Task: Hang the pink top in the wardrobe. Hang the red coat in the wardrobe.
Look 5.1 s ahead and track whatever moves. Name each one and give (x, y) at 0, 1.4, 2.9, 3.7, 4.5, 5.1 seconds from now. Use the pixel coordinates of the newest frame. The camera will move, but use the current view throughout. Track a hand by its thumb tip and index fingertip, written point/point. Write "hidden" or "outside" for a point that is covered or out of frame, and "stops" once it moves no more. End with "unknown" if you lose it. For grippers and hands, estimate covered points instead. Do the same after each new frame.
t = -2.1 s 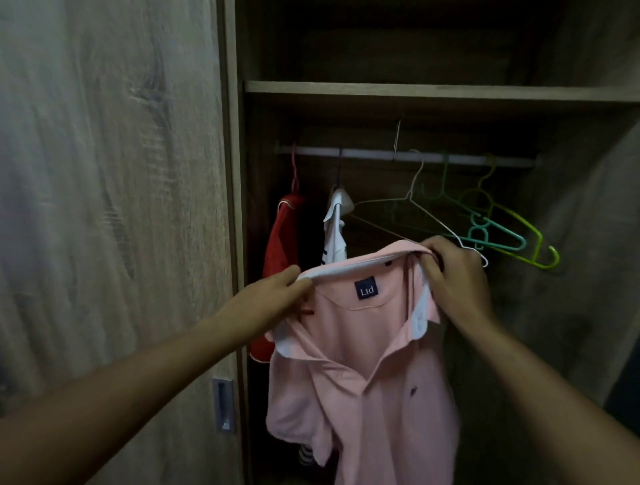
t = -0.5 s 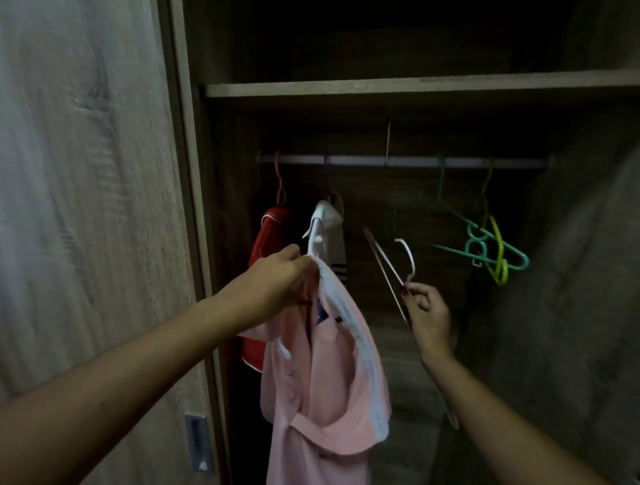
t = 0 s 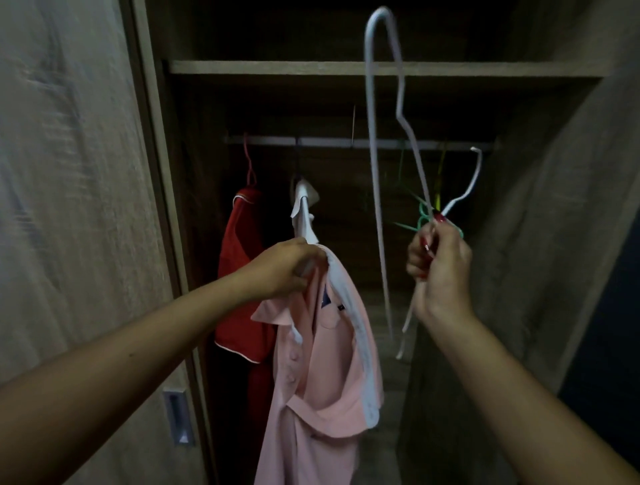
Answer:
pink polo shirt: (318, 400) (362, 428) (407, 329) (337, 310) hidden hidden
white wire hanger: (405, 205) (367, 293) (367, 194) (329, 182) hidden hidden
white shirt with dark stripes: (304, 215) (304, 215) (272, 292) (272, 300) hidden hidden
left hand: (305, 281)/(330, 257) (295, 296)/(281, 304) (282, 233)/(288, 226) (267, 241)/(286, 215) outside outside
right hand: (430, 222)/(424, 238) (372, 269)/(373, 287) (416, 213)/(418, 226) (343, 228)/(344, 222) outside outside

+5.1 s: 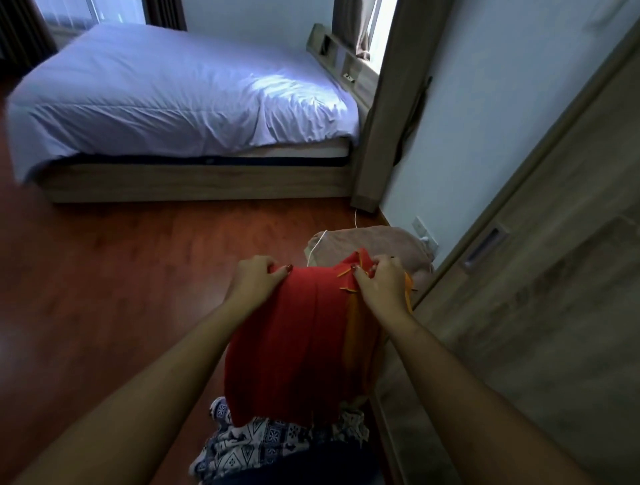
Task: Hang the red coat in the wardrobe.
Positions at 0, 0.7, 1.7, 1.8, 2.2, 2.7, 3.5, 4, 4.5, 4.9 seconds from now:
red polo shirt with yellow-trimmed collar: (295, 340) (294, 324) hidden hidden hidden hidden hidden hidden hidden hidden
left hand: (286, 265)/(275, 279) (272, 315)/(274, 314) outside unknown
right hand: (360, 265)/(368, 261) (327, 293)/(336, 297) outside unknown

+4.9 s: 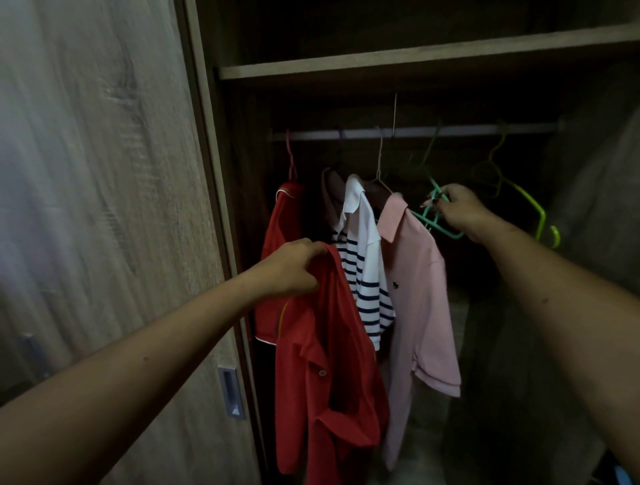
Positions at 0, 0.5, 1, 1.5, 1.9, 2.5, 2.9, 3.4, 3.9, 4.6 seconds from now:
pink polo shirt: (415, 305) (415, 305) (415, 305) (415, 305) (415, 305) (415, 305) (415, 305) (415, 305) (415, 305) (341, 296)
red polo shirt with yellow-trimmed collar: (328, 370) (321, 368) (337, 376) (355, 394) (414, 456) (425, 458) (389, 448) (469, 417) (592, 418) (430, 325)
mint green plastic hanger: (433, 200) (441, 197) (473, 250) (394, 313) (400, 342) (434, 323) (439, 323) (464, 266) (565, 237) (445, 188)
left hand: (311, 283)/(328, 250) (306, 283)/(326, 253) (325, 282)/(342, 256) (304, 275)/(336, 250) (316, 305)/(352, 280) (340, 293)/(323, 314) (362, 316)/(344, 313) (382, 249)/(368, 259) (435, 256)/(434, 240) (361, 268)/(353, 268)
right hand: (430, 201)/(427, 197) (438, 206)/(440, 197) (484, 242)/(482, 230) (416, 334)/(411, 332) (410, 336)/(406, 333) (424, 308)/(429, 313) (430, 299)/(430, 301) (586, 327)/(548, 308) outside (457, 215)/(451, 210)

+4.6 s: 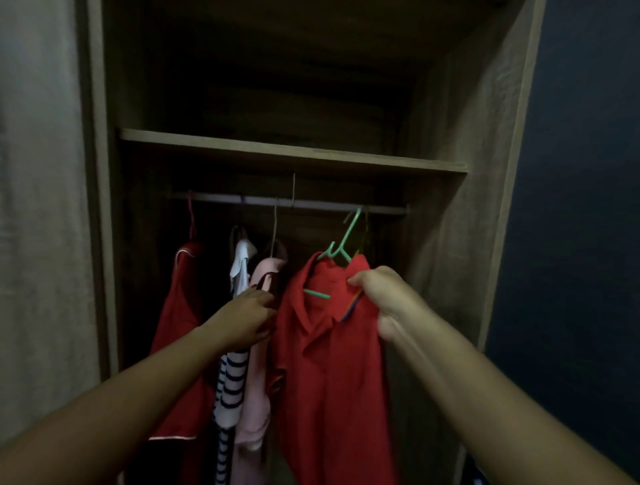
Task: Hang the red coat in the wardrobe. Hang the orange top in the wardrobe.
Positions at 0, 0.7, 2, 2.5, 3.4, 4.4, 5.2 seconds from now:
pink polo shirt: (258, 365) (257, 347) hidden hidden (341, 362) stops
red polo shirt with yellow-trimmed collar: (332, 380) (314, 369) hidden hidden (369, 348) stops
mint green plastic hanger: (338, 258) (319, 245) hidden hidden (333, 254) stops
left hand: (266, 330)/(258, 330) (252, 343)/(256, 334) unknown
right hand: (347, 280)/(343, 275) (322, 283)/(327, 275) unknown

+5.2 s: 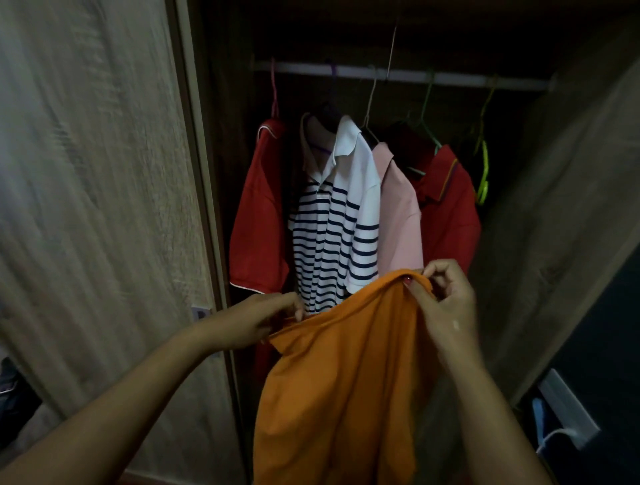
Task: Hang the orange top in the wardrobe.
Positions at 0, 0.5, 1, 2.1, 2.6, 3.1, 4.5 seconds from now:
orange top: (345, 390) (351, 391) (366, 385) (385, 345) (314, 326) (319, 327) (354, 359)
lime yellow plastic hanger: (483, 160) (483, 160) (483, 160) (483, 160) (499, 143) (490, 231) (403, 278)
left hand: (273, 326)/(300, 324) (367, 332)/(356, 321) (376, 287)/(364, 296) (311, 248)/(340, 211) (308, 229)/(336, 202) (298, 232)/(325, 201) (278, 246)/(302, 234)
right hand: (406, 281)/(419, 280) (387, 283)/(384, 272) (404, 289)/(403, 279) (475, 203)/(464, 194) (498, 165)/(491, 159) (485, 228)/(495, 216) (433, 304)/(439, 317)

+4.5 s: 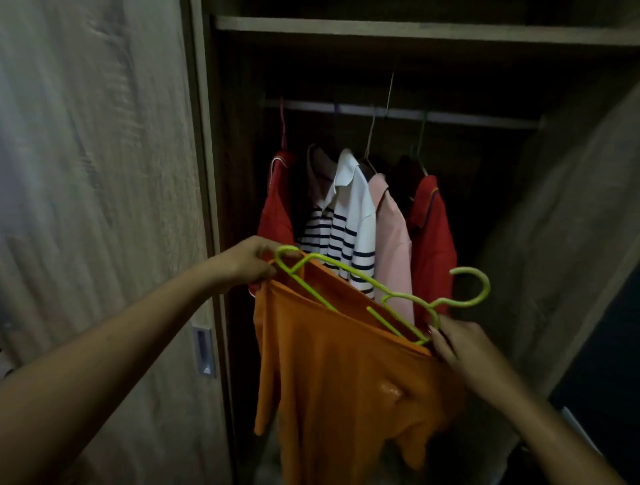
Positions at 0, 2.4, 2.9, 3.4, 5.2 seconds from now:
orange top: (345, 385) (384, 380) (403, 307) (478, 335) (498, 304)
lime yellow plastic hanger: (390, 305) (439, 231) (502, 125) (575, 189) (524, 167)
left hand: (277, 269)/(299, 259) (426, 281)/(452, 250) (483, 207)/(500, 190) (529, 201)/(548, 202) (527, 189)/(516, 180)
right hand: (426, 331)/(430, 345) (574, 269)/(599, 228) unknown

